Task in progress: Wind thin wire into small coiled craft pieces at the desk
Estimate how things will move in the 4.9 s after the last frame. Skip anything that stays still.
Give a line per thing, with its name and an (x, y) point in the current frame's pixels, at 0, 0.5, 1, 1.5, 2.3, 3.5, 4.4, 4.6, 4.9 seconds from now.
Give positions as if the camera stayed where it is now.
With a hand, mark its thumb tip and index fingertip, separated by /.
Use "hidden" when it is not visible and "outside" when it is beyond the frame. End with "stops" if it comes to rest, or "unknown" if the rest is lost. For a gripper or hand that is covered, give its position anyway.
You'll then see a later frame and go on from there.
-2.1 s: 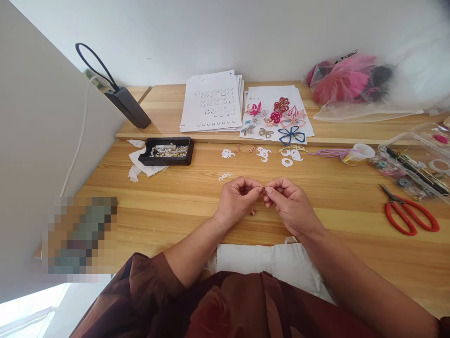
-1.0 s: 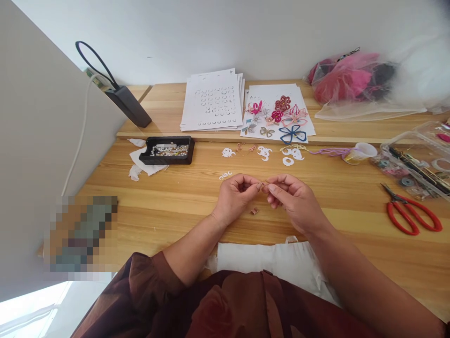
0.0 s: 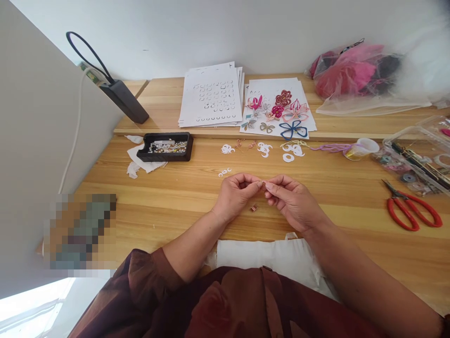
left hand: (265, 182)/(261, 184) (267, 183)/(262, 186) (264, 181)/(259, 184) (267, 186)/(262, 188) (264, 182)/(260, 184) (264, 179)/(259, 182) (265, 178)/(261, 183) (260, 175)/(256, 179) (261, 175)/(256, 178)
right hand: (265, 184)/(271, 187) (264, 185)/(273, 190) (266, 180)/(269, 181) (263, 184)/(270, 189) (265, 184)/(265, 184) (267, 182)/(269, 180) (265, 190)/(263, 175) (263, 189)/(262, 179) (259, 189)/(261, 192)

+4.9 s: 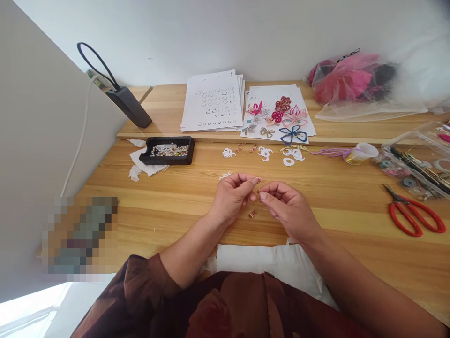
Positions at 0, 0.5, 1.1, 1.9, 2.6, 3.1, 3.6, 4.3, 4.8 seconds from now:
small curved wire-wrapped craft piece: (258, 180) (266, 191) (265, 185) (270, 191) (267, 186) (266, 186) (277, 178) (269, 183) (266, 185)
small copper-pink bobbin: (252, 214) (265, 209) (266, 205) (265, 202) (265, 202) (265, 202) (265, 202) (268, 202) (264, 199)
left hand: (262, 178)/(257, 182) (269, 190)/(262, 193) (266, 184)/(262, 188) (270, 191)/(267, 196) (269, 186)/(265, 189) (267, 184)/(264, 187) (248, 172)/(251, 170) (261, 177)/(262, 181) (268, 188)/(264, 187)
right hand: (259, 193)/(262, 196) (272, 188)/(272, 190) (265, 187)/(270, 192) (268, 191)/(269, 182) (267, 195)/(268, 183) (268, 185)/(270, 188) (276, 177)/(283, 181) (269, 184)/(275, 188) (267, 185)/(273, 190)

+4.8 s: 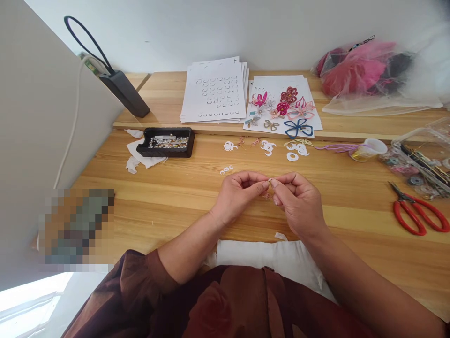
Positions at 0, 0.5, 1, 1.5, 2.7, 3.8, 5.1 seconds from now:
small copper-pink bobbin: (266, 194) (266, 194) (266, 194) (266, 194) (266, 194) (267, 211) (268, 211)
left hand: (272, 183)/(268, 182) (271, 181)/(265, 185) (271, 181)/(265, 185) (271, 181)/(265, 184) (266, 182)/(262, 184) (267, 174)/(261, 180) (266, 176)/(260, 179)
right hand: (271, 180)/(276, 185) (269, 183)/(274, 187) (269, 182)/(274, 188) (269, 181)/(274, 188) (269, 187)/(269, 190) (261, 186)/(266, 192) (261, 191)/(265, 197)

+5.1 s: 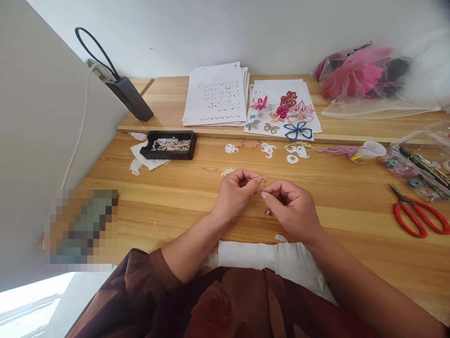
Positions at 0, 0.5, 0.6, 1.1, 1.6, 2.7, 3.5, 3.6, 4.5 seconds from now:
small curved wire-wrapped craft piece: (263, 178) (275, 191) (274, 189) (269, 183) (268, 182) (267, 182) (266, 185) (266, 185) (266, 181)
left hand: (266, 178)/(260, 181) (277, 189)/(270, 191) (275, 187)/(270, 190) (270, 181)/(265, 185) (269, 180)/(264, 182) (269, 179)/(263, 184) (267, 184)/(261, 186) (267, 184)/(261, 187) (269, 181)/(263, 185)
right hand: (261, 193)/(265, 198) (274, 181)/(276, 184) (273, 180)/(276, 184) (265, 185)/(266, 187) (263, 186)/(266, 185) (265, 186)/(269, 186) (267, 187)/(269, 189) (267, 188)/(270, 191) (266, 185)/(268, 183)

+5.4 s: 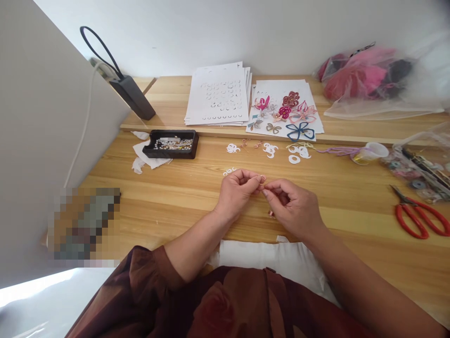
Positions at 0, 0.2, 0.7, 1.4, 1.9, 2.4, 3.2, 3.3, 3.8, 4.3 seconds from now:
small curved wire-wrapped craft piece: (263, 178) (262, 178) (264, 178) (266, 179) (273, 184) (269, 181) (275, 190) (276, 191) (267, 185) (266, 179)
small copper-pink bobbin: (271, 213) (271, 213) (271, 213) (271, 213) (276, 215) (272, 219) (277, 222) (281, 223) (285, 227) (279, 225)
left hand: (268, 175)/(261, 180) (266, 175)/(260, 179) (266, 175)/(261, 179) (267, 176)/(261, 179) (273, 184)/(268, 186) (270, 179)/(264, 183) (276, 190)/(267, 192) (277, 191)/(268, 193) (275, 181)/(267, 185) (270, 177)/(263, 181)
right hand: (266, 191)/(264, 191) (268, 189)/(266, 189) (267, 188)/(268, 191) (272, 185)/(276, 188) (275, 180)/(278, 184) (263, 191)/(268, 197) (276, 184)/(279, 187) (275, 183)/(279, 186) (271, 185)/(274, 189) (266, 187)/(271, 192)

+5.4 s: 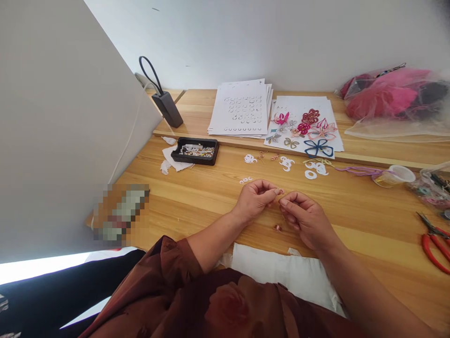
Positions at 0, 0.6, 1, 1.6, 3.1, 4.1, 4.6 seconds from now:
small curved wire-wrapped craft piece: (281, 192) (281, 193) (288, 202) (279, 189) (275, 186) stops
small copper-pink bobbin: (278, 227) (270, 223) (276, 225) (279, 227) (271, 222) stops
left hand: (286, 190)/(277, 193) (281, 192)/(277, 193) (291, 202)/(283, 203) (283, 188)/(275, 190) (279, 184)/(271, 187) stops
right hand: (280, 199)/(286, 206) (283, 201)/(286, 205) (290, 195)/(292, 198) (278, 198)/(280, 202) (277, 196)/(278, 199) (274, 185)/(278, 190) (281, 188)/(279, 188)

